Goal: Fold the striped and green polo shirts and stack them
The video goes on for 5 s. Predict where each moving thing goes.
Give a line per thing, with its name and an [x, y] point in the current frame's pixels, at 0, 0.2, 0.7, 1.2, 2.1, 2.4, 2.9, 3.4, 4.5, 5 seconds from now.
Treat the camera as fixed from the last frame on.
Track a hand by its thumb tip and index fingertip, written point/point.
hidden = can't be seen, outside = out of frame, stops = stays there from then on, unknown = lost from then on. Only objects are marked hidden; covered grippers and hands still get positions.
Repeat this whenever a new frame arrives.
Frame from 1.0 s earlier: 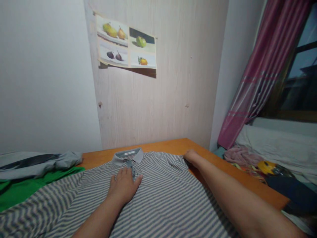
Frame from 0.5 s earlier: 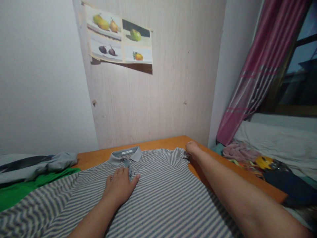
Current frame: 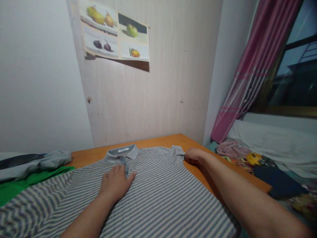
grey striped polo shirt: [136, 198] [135, 198] [136, 196] [134, 194] [132, 196] [133, 196] [131, 198] [132, 202] [128, 202] [127, 199]
left hand: [133, 172]/[125, 168] [133, 172]/[124, 169] [133, 172]/[124, 169] [133, 173]/[123, 168] [133, 174]/[123, 168] [133, 174]/[123, 168] [134, 174]/[124, 168] [135, 173]/[124, 167] [124, 173]/[125, 168] [125, 174]/[125, 170]
right hand: [187, 161]/[188, 160] [184, 158]/[186, 158] [189, 158]/[190, 158] [185, 147]/[185, 148] [175, 145]/[174, 144] [149, 149]/[148, 150] [141, 154]/[144, 150] [147, 156]/[149, 153] [135, 160]/[133, 157] [129, 162]/[127, 161]

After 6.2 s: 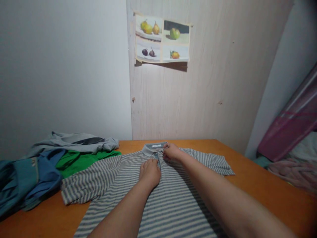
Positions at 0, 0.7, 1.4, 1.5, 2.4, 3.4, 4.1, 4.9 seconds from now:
grey striped polo shirt: [160, 194] [160, 199] [160, 201] [160, 202] [161, 197] [163, 210] [164, 208] [163, 202]
left hand: [156, 166]/[158, 163] [154, 165]/[155, 161] [159, 170]/[160, 171] [158, 170]/[160, 171] unknown
right hand: [163, 153]/[162, 149] [166, 168]/[165, 169] [165, 168]/[165, 169] [164, 168]/[166, 170] [164, 170]/[163, 170] [162, 169]/[163, 169] [165, 168]/[165, 167] [166, 168]/[165, 167]

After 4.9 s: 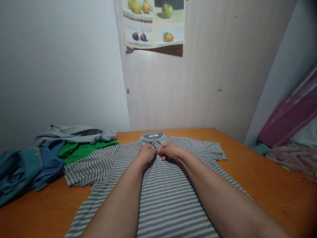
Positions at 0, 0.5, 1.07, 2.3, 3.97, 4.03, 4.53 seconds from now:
right hand: [160, 155]/[160, 154] [159, 156]/[160, 155] [159, 157]/[159, 155] [157, 156]/[159, 154] [161, 152]/[158, 153] [160, 152]/[157, 153] [159, 151]/[157, 146]

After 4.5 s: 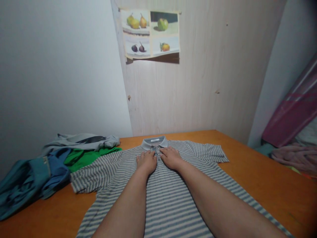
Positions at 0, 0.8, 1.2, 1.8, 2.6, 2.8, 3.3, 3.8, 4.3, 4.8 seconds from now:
grey striped polo shirt: [161, 189] [163, 197] [163, 203] [164, 199] [162, 191] [161, 189] [162, 194] stops
left hand: [155, 157]/[155, 152] [156, 167]/[152, 163] [153, 176]/[150, 174] [150, 171]/[145, 170] [154, 163]/[158, 162] [154, 164]/[158, 162] [157, 167]/[161, 165] [159, 164]/[162, 165] stops
right hand: [161, 155]/[159, 150] [165, 163]/[166, 159] [166, 168]/[168, 168] [205, 160]/[205, 159] [160, 163]/[165, 166] [160, 166]/[165, 166] [167, 163]/[167, 166] [167, 163]/[167, 165] stops

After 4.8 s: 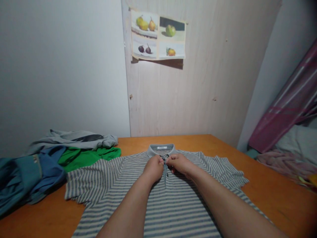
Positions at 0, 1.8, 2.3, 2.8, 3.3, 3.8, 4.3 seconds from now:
right hand: [168, 164]/[168, 165] [167, 166]/[166, 165] [167, 167]/[168, 167] [166, 165]/[167, 161] [167, 165]/[165, 160] [169, 157]/[165, 149] [165, 160]/[161, 157]

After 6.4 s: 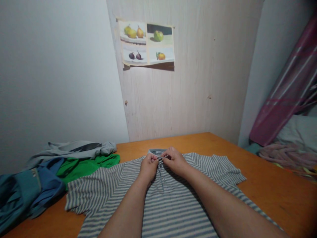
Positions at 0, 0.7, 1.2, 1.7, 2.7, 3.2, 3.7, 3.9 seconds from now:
right hand: [164, 159]/[162, 159] [163, 159]/[162, 159] [162, 161]/[163, 163] [163, 161]/[164, 163] [163, 164]/[163, 164] [163, 166]/[163, 166] stops

